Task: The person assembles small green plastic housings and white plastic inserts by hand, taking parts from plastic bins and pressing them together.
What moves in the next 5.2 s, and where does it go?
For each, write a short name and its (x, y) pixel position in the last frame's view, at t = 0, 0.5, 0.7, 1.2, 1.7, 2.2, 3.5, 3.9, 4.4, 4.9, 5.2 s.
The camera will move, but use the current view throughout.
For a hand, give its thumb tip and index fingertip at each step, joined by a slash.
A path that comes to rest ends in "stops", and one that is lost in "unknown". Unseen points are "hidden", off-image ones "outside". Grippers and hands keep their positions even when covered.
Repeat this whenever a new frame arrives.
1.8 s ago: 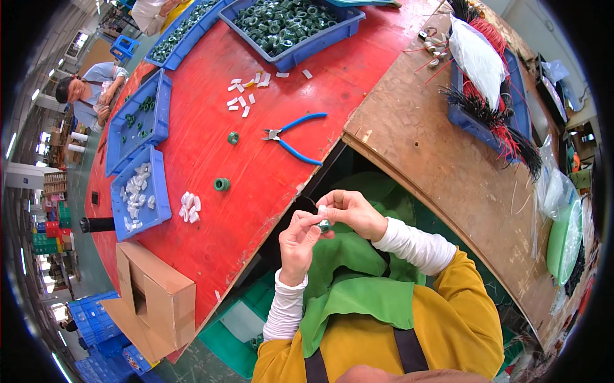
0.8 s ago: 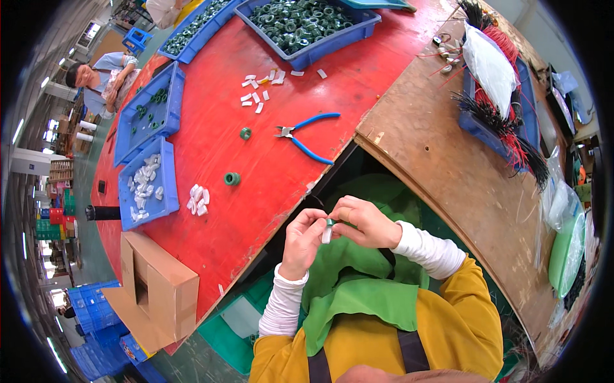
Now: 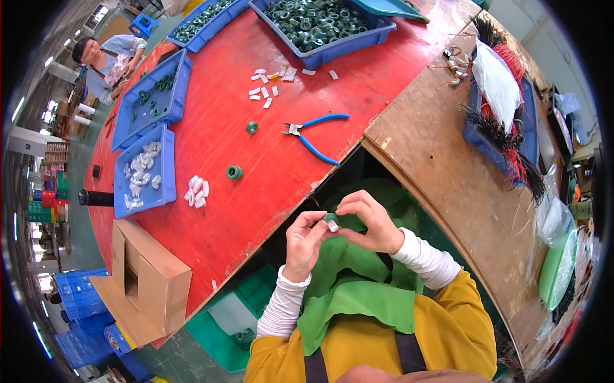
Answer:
small green plastic ring: (331, 218) (330, 213) (331, 214) (334, 217) (338, 227) (340, 229) (331, 216) (333, 212) (332, 218) (338, 227) (339, 227)
small white strip bundle: (333, 226) (339, 233) (345, 220) (346, 211) (341, 199) (339, 210) (334, 230) (344, 233) (347, 201) (343, 198) (340, 207)
left hand: (324, 223)/(327, 213) (322, 214)/(323, 208) (326, 216)/(326, 209) (328, 217)/(332, 210) (336, 229)/(337, 223) (337, 232)/(342, 223) (324, 217)/(327, 209) (324, 214)/(326, 207) (330, 220)/(331, 214) (335, 229)/(337, 223) (336, 229)/(340, 221)
right hand: (343, 228)/(343, 216) (340, 235)/(343, 227) (344, 223)/(350, 215) (347, 214)/(349, 205) (341, 203)/(345, 200) (340, 214)/(344, 206) (341, 234)/(342, 228) (341, 238)/(349, 229) (345, 209)/(349, 198) (340, 207)/(345, 200) (338, 216)/(345, 207)

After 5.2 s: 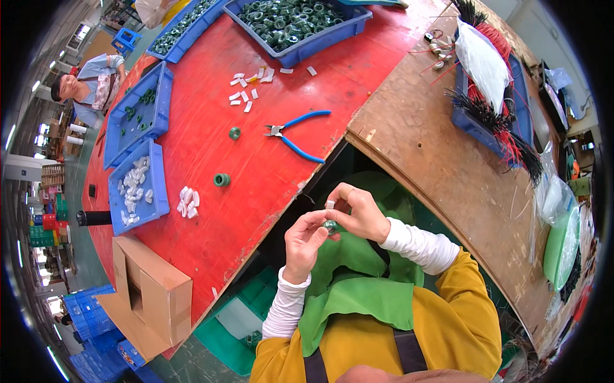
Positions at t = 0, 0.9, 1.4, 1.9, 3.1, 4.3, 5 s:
small green plastic ring: (330, 226) (324, 218) (321, 215) (323, 212) (324, 226) (322, 220) (324, 216)
small white strip bundle: (330, 205) (322, 230) (324, 230) (338, 229) (320, 196) hidden (339, 206)
left hand: (327, 228)/(330, 219) (315, 220)/(321, 211) (315, 218)/(320, 209) (313, 213)/(316, 205) (321, 230)/(327, 222) (309, 217)/(317, 207) (312, 214)/(318, 209)
right hand: (329, 214)/(335, 204) (332, 223)/(330, 213) (330, 229)/(327, 223) (335, 232)/(340, 222) (321, 207)/(325, 202) (326, 227)/(330, 212) (334, 216)/(341, 204)

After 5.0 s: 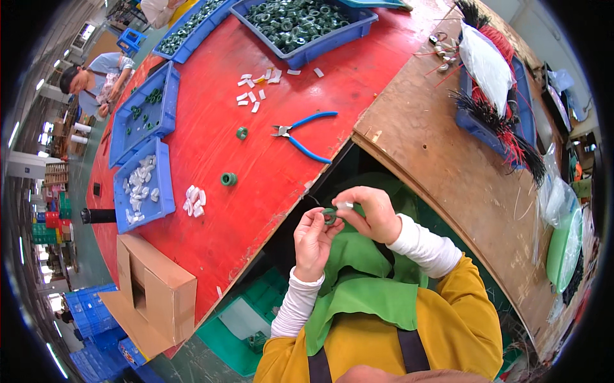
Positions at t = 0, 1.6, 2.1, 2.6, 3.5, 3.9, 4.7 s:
small green plastic ring: (329, 215) (331, 232) (331, 234) (318, 236) (326, 238) (323, 230) (320, 212)
small white strip bundle: (344, 205) (331, 214) (329, 208) (325, 221) (329, 225) (327, 228) (325, 232)
left hand: (317, 213)/(323, 209) (325, 232)/(329, 224) (329, 236)/(332, 229) (306, 233)/(317, 229) (315, 236)/(324, 231) (311, 230)/(321, 225) (309, 213)/(313, 208)
right hand: (340, 215)/(347, 202) (330, 202)/(334, 211) (327, 202)/(330, 209) (334, 223)/(323, 207) (336, 226)/(326, 218) (332, 224)/(323, 218) (331, 233)/(331, 227)

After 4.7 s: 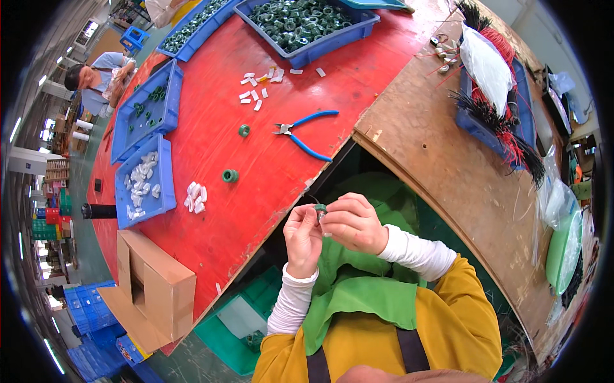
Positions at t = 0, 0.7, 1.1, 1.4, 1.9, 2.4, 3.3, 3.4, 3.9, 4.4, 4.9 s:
small green plastic ring: (320, 210) (330, 215) (333, 224) (334, 224) (329, 218) (327, 212) (331, 223) (332, 223) (328, 218) stops
small white strip bundle: (325, 230) (337, 200) (333, 205) (331, 213) (328, 229) (331, 229) (334, 202) (333, 203) (327, 226) (329, 228) (338, 228)
left hand: (310, 211)/(314, 206) (321, 216)/(324, 210) (327, 224)/(331, 218) (324, 225)/(329, 220) (317, 219)/(323, 214) (318, 215)/(323, 210) (321, 221)/(326, 216) (321, 222)/(326, 217) (316, 220)/(321, 214) stops
right hand: (331, 231)/(331, 224) (338, 207)/(343, 198) (336, 214)/(340, 205) (335, 213)/(329, 208) (337, 226)/(335, 211) (341, 229)/(338, 223) (336, 210)/(339, 201) (334, 212)/(337, 201) (336, 226)/(333, 214) (334, 230)/(334, 220) (336, 234)/(343, 225)

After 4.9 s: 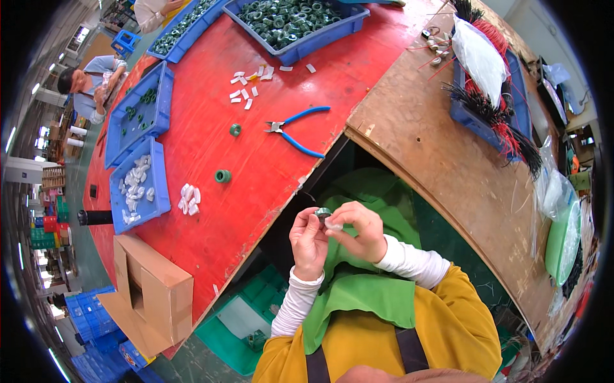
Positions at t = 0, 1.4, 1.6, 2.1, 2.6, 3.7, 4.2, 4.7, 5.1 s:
small green plastic ring: (323, 214) (292, 205) (261, 213) (237, 210) (241, 207) (247, 200) (247, 194) (253, 179) (256, 186)
small white strip bundle: (334, 226) (296, 213) (281, 210) (248, 203) (254, 198) (260, 190) (259, 189) (270, 158) (282, 107)
blue-handled cutting pliers: (291, 129) (291, 129) (291, 129) (291, 129) (296, 130) (278, 218) (281, 211) (291, 170) (301, 129)
left hand: (312, 216)/(317, 210) (293, 211)/(299, 206) (271, 216)/(271, 213) (238, 214)/(245, 212) (241, 212)/(247, 207) (244, 205)/(249, 199) (245, 198)/(251, 193) (245, 184)/(253, 181) (252, 193)/(257, 186)
right hand: (332, 232)/(339, 222) (309, 217)/(312, 205) (301, 211)/(299, 204) (292, 181)/(271, 158) (315, 144)/(306, 118) (289, 228)/(279, 227) (285, 219)/(284, 224) (293, 180)/(291, 182) (311, 145)/(315, 116)

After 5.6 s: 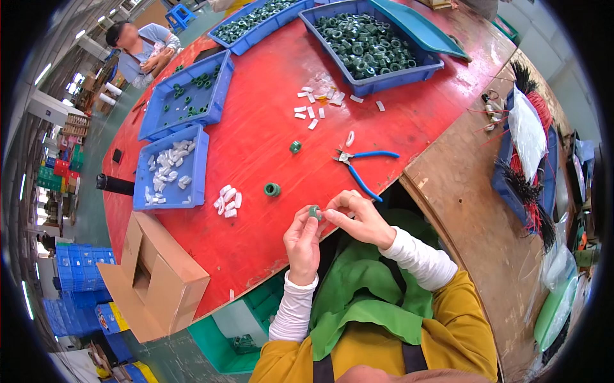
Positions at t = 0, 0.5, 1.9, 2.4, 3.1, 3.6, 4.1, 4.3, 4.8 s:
small green plastic ring: (315, 212) (316, 210) (329, 227) (376, 61) hidden hidden hidden hidden hidden
small green plastic ring: (296, 146) (296, 146) (296, 146) (296, 146) (296, 146) (296, 146) (314, 164) (346, 210) (355, 231)
left hand: (312, 218)/(316, 208) (317, 218)/(319, 209) (316, 219)/(335, 228) (312, 221)/(325, 232) (383, 206)/(380, 197) (351, 185)/(348, 174) (320, 168)/(318, 165) (349, 207)/(352, 201) (362, 238)/(365, 219)
right hand: (330, 215)/(333, 211) (333, 212)/(341, 213) (334, 239)/(333, 229) (380, 73)/(384, 69) (350, 149)/(344, 146) (357, 128)/(355, 128) (372, 165)/(371, 167) (371, 195)/(375, 194) (370, 234)/(373, 228)

